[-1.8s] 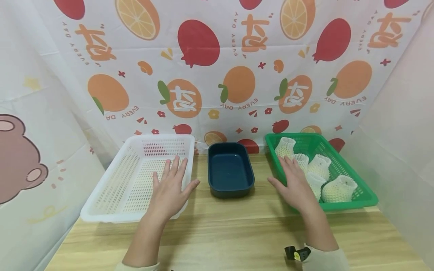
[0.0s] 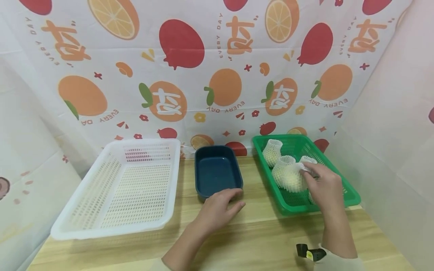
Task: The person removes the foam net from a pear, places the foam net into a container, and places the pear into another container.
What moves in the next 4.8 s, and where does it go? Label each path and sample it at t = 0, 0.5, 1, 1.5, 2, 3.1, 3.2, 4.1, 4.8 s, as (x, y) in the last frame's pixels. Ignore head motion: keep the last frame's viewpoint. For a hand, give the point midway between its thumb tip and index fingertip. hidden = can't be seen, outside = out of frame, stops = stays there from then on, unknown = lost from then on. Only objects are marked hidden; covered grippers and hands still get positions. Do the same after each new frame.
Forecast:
yellow pear: (293, 179) (248, 204) (229, 215) (227, 219) stops
white foam net: (294, 177) (250, 200) (229, 211) stops
left hand: (233, 198) (227, 198) (215, 204) (212, 205) (213, 207) (212, 208) (212, 207) (213, 205) (216, 207)
right hand: (292, 168) (243, 189) (215, 199) (212, 203) (214, 203) stops

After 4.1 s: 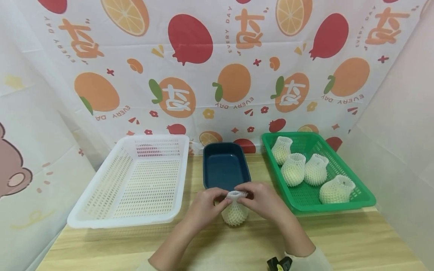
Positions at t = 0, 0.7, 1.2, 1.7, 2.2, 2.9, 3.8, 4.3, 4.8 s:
white foam net: (235, 208) (235, 208) (234, 208) (235, 207) (235, 206) (234, 200) (235, 197) (234, 195) (235, 193)

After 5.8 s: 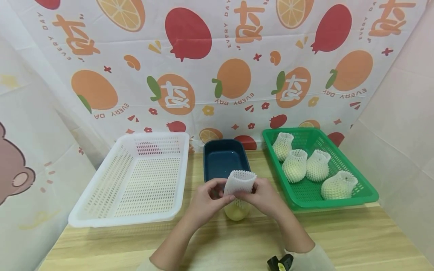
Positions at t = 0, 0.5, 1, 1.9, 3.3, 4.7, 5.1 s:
white foam net: (239, 186) (238, 186) (235, 182) (229, 176) (232, 174) (227, 174) (227, 176)
left hand: (221, 191) (218, 189) (217, 188) (223, 171) (214, 173) (217, 181) (216, 181)
right hand: (223, 188) (224, 186) (222, 189) (215, 190) (226, 169) (217, 181) (220, 177)

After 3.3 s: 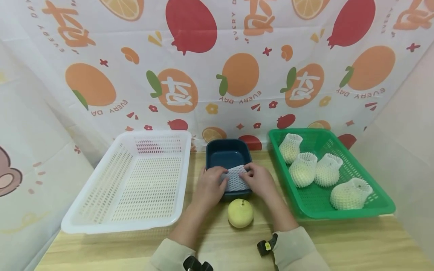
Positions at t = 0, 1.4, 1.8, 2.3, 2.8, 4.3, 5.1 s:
yellow pear: (240, 213) (240, 213) (240, 213) (240, 213) (240, 213) (244, 201) (242, 197)
white foam net: (235, 178) (228, 179) (228, 180) (228, 179) (231, 183) (239, 213) (239, 213)
left hand: (216, 176) (219, 184) (219, 184) (221, 183) (221, 183) (236, 191) (237, 196)
right hand: (230, 172) (220, 184) (223, 180) (220, 181) (226, 189) (234, 192) (231, 190)

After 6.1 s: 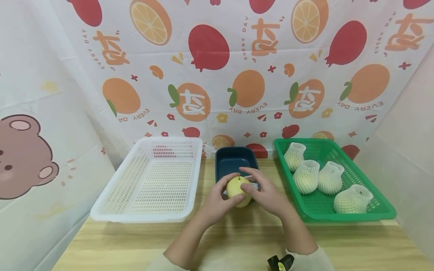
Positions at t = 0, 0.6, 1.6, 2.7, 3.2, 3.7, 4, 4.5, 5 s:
yellow pear: (239, 191) (228, 192) (194, 185) (176, 202) (178, 203) stops
left hand: (230, 185) (218, 184) (187, 175) (168, 205) (170, 205) (170, 206) (169, 206) (172, 194) (208, 183)
right hand: (228, 178) (215, 183) (183, 185) (165, 209) (165, 213) (166, 213) (167, 212) (201, 196) (261, 175)

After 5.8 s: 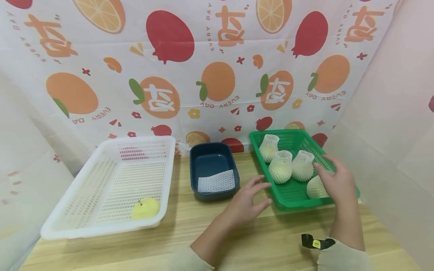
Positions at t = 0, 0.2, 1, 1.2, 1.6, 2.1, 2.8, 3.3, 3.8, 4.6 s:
yellow pear: (317, 188) (317, 188) (318, 187) (317, 185) (313, 181) (298, 175) (265, 187) (259, 205) (238, 216) (232, 217)
white foam net: (318, 187) (318, 187) (320, 185) (319, 182) (314, 179) (299, 171) (267, 184) (259, 202) (237, 214) (232, 213)
left hand: (261, 194) (270, 202) (271, 207) unknown
right hand: (308, 159) (313, 165) (314, 174) (315, 171) (311, 164) (295, 158) (261, 171) (243, 186) (222, 202) (223, 203)

